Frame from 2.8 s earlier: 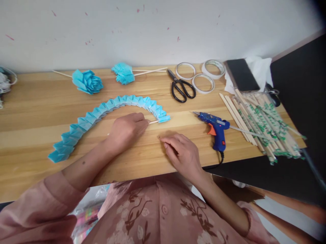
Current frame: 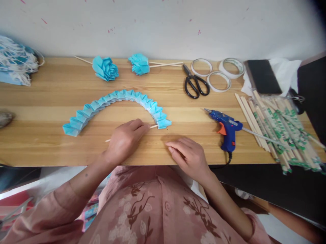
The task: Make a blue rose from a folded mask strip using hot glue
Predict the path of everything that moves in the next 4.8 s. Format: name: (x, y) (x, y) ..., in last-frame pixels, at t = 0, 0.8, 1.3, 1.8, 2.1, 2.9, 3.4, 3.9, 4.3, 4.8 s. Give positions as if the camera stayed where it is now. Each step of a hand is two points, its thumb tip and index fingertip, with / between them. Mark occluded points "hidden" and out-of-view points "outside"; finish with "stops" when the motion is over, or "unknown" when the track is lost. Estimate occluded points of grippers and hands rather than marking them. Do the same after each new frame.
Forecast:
blue hot glue gun: (228, 126) (228, 126) (228, 126) (228, 126) (229, 125) (244, 88) (202, 93) (179, 103) (177, 104) (176, 106)
right hand: (171, 147)/(166, 146) (171, 148)/(166, 146) (171, 148)/(166, 146) (239, 147)/(231, 146) (228, 136)/(229, 134) (241, 109)/(212, 108) (205, 101)/(193, 103) (182, 102)/(176, 115) (179, 105)/(175, 117) (176, 106)/(176, 122)

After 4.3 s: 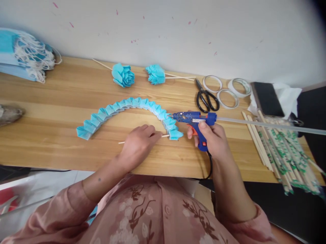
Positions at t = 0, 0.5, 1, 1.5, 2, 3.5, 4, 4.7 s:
blue hot glue gun: (198, 121) (196, 122) (196, 122) (204, 121) (203, 123) (205, 130) stops
right hand: (199, 121)/(189, 131) (194, 122)/(190, 135) (193, 123)/(190, 136) (203, 123)/(194, 133) (200, 125)/(196, 136) (204, 130)/(198, 139) (201, 132)/(199, 143) (200, 134)/(203, 147)

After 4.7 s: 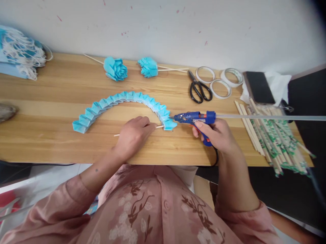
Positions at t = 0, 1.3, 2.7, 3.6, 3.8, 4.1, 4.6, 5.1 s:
blue hot glue gun: (198, 119) (222, 120) stops
thin wooden stick: (159, 127) (157, 127) (157, 125) (157, 125) (157, 125) (156, 125) (155, 125) (152, 127)
right hand: (192, 122)/(197, 135) (227, 118)/(228, 136) (184, 134)/(184, 145) (184, 134)/(183, 144) stops

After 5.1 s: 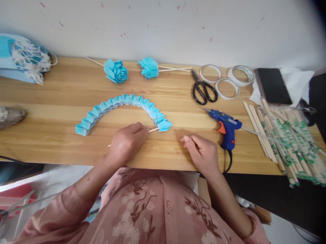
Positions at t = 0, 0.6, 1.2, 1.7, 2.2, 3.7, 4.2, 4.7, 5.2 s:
folded blue mask strip: (124, 100) (124, 100) (122, 100) (121, 101) stops
right hand: (185, 138)/(183, 146) (173, 135)/(168, 132) (173, 129)/(165, 126) (171, 126)/(165, 127) (168, 124)/(163, 125) (170, 127)/(165, 124) (165, 129)/(160, 124) (164, 129)/(160, 120) (165, 130)/(161, 121)

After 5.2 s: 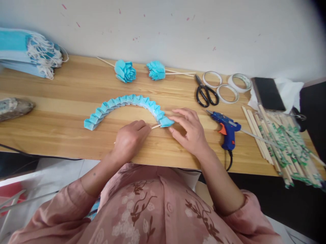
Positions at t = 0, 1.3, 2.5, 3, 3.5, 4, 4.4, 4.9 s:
blue hot glue gun: (228, 127) (228, 127) (228, 125) (289, 137) (241, 108) (238, 109) (189, 102) (180, 109)
right hand: (171, 128)/(167, 119) (174, 156)/(171, 152) (224, 135)/(227, 137) (252, 144)/(262, 134) (217, 124)/(224, 128) (216, 117)/(217, 113) (182, 102)/(179, 108) (182, 102)/(173, 111)

